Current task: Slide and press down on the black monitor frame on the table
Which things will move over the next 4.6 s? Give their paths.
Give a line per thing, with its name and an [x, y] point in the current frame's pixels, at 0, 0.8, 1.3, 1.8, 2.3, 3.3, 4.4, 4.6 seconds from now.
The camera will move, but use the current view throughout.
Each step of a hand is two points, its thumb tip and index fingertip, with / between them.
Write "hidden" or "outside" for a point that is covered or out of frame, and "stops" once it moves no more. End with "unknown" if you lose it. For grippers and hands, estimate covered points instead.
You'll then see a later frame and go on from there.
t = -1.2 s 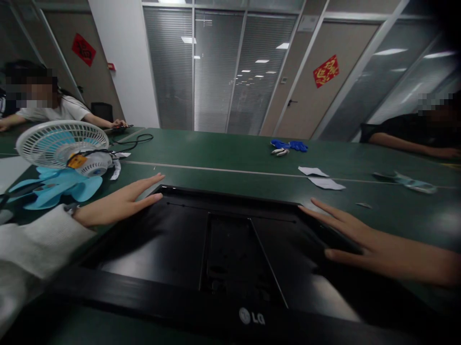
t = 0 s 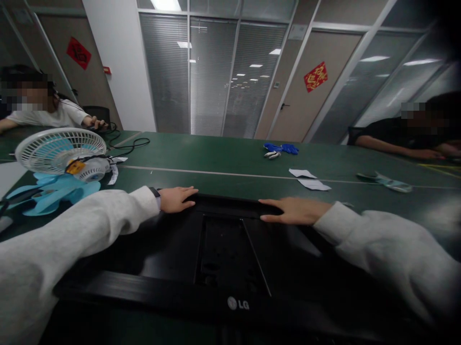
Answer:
left hand: [193, 206]/[197, 194] [214, 213]/[218, 199] [216, 214]/[220, 199] [215, 213]/[221, 199] [216, 214]/[223, 197] [193, 257]/[205, 229] [197, 329]/[214, 295] [196, 328]/[214, 293]
right hand: [269, 215]/[267, 206] [238, 217]/[237, 201] [234, 220]/[229, 202] [234, 220]/[229, 202] [233, 220]/[228, 201] [310, 294]/[278, 255] [277, 333]/[254, 296] [277, 330]/[254, 296]

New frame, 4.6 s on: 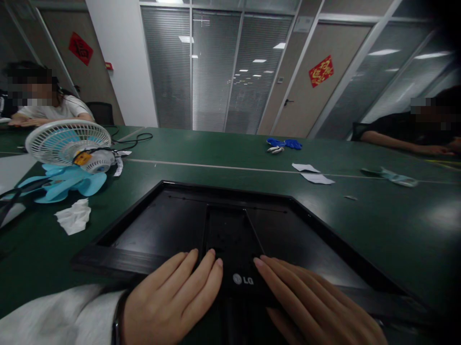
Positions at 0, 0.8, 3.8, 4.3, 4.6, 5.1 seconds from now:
left hand: [205, 295]/[220, 267] [208, 292]/[240, 286] [206, 289]/[225, 267] stops
right hand: [281, 298]/[259, 269] [290, 307]/[247, 288] unknown

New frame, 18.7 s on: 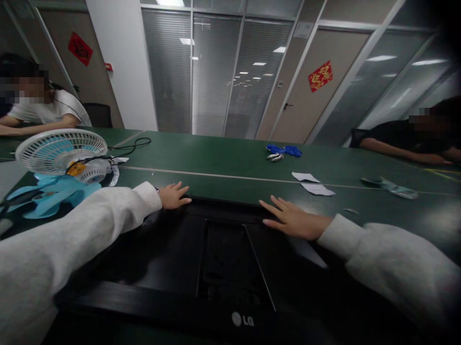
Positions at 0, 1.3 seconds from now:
left hand: [188, 205]/[190, 195] [218, 232]/[225, 212]
right hand: [263, 222]/[259, 208] [250, 256]/[234, 218]

